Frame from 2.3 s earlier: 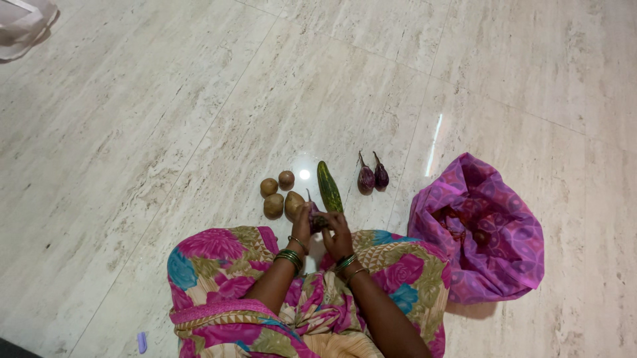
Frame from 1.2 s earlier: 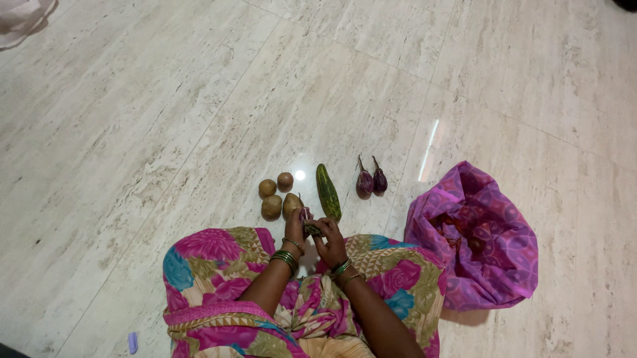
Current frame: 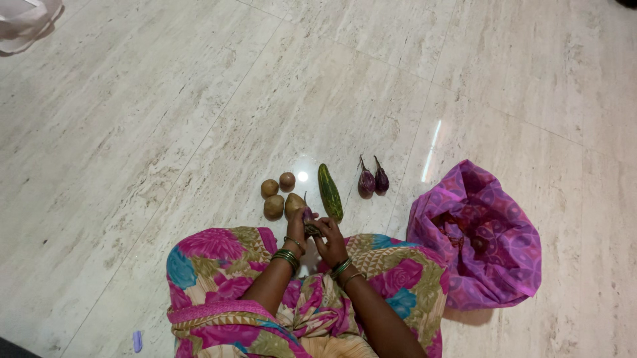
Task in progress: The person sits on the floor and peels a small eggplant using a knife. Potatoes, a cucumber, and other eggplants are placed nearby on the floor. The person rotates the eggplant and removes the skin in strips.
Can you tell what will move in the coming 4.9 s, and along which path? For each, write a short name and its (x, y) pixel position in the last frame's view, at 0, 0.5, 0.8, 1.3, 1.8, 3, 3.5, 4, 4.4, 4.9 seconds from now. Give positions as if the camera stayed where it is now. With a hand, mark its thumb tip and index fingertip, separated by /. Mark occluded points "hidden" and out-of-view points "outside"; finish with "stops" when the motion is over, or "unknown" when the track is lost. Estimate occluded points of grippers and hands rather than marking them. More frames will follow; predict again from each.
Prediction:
small purple striped eggplant: (308, 217) (303, 215) (323, 227) (314, 218) (304, 217) (304, 216) (305, 218) (316, 222) (326, 228) (315, 218)
small dark peeling tool: (313, 230) (309, 232) (331, 215) (319, 225) (310, 232) (310, 229) (311, 230) (325, 220) (334, 216) (322, 221)
left hand: (301, 208)/(308, 209) (288, 201)/(301, 207) (317, 214)/(325, 211) (307, 209)/(314, 211) (289, 207)/(304, 210) (294, 207)/(301, 206) (295, 206)/(306, 209) (312, 209)/(317, 208) (321, 214)/(327, 215) (305, 206)/(318, 210)
right hand: (316, 236)/(310, 221) (316, 238)/(308, 224) (334, 221)/(332, 209) (325, 232)/(322, 217) (315, 238)/(307, 224) (315, 235)/(309, 222) (316, 238)/(310, 223) (327, 226)/(324, 214) (334, 220)/(333, 209) (327, 229)/(322, 214)

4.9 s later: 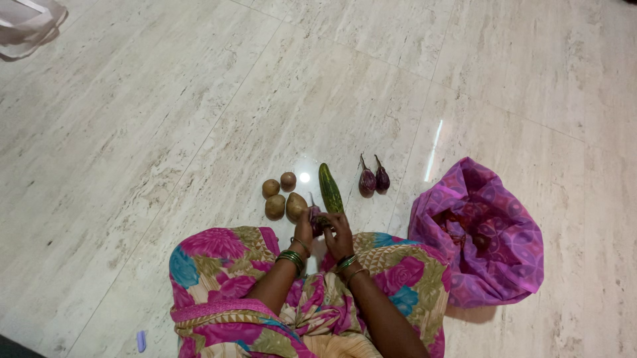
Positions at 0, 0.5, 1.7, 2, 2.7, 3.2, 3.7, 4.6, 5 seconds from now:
small purple striped eggplant: (316, 218) (306, 216) (305, 216) (324, 225) (313, 216) (325, 226) (325, 226) (303, 216) (324, 225)
small dark peeling tool: (322, 221) (312, 227) (312, 228) (336, 214) (320, 225) (335, 215) (336, 216) (310, 230) (334, 215)
left hand: (305, 207)/(319, 210) (297, 205)/(304, 206) (288, 207)/(305, 208) (310, 208)/(327, 211) (298, 206)/(315, 207) (313, 210)/(330, 213) (312, 207)/(329, 214) (284, 207)/(299, 206) (311, 209)/(328, 213)
right hand: (327, 228)/(322, 214) (317, 234)/(311, 220) (318, 234)/(311, 220) (337, 219)/(336, 207) (324, 229)/(320, 215) (336, 221)/(335, 208) (336, 219)/(335, 207) (314, 237)/(307, 222) (335, 220)/(333, 206)

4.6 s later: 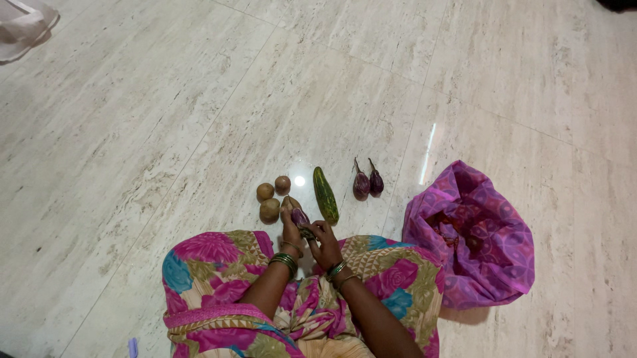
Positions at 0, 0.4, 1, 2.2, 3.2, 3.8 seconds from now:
small purple striped eggplant: (300, 219) (321, 228) (312, 222) (314, 222) (321, 226) (319, 226)
small dark peeling tool: (307, 233) (331, 217) (320, 224) (321, 225) (328, 219) (323, 220)
left hand: (280, 209)/(295, 208) (308, 211)/(324, 216) (296, 208)/(315, 210) (298, 207)/(317, 210) (309, 210)/(323, 213) (307, 211)/(322, 214)
right hand: (311, 239)/(304, 225) (331, 222)/(330, 209) (325, 230)/(321, 215) (325, 230)/(322, 216) (332, 224)/(329, 212) (328, 228)/(325, 214)

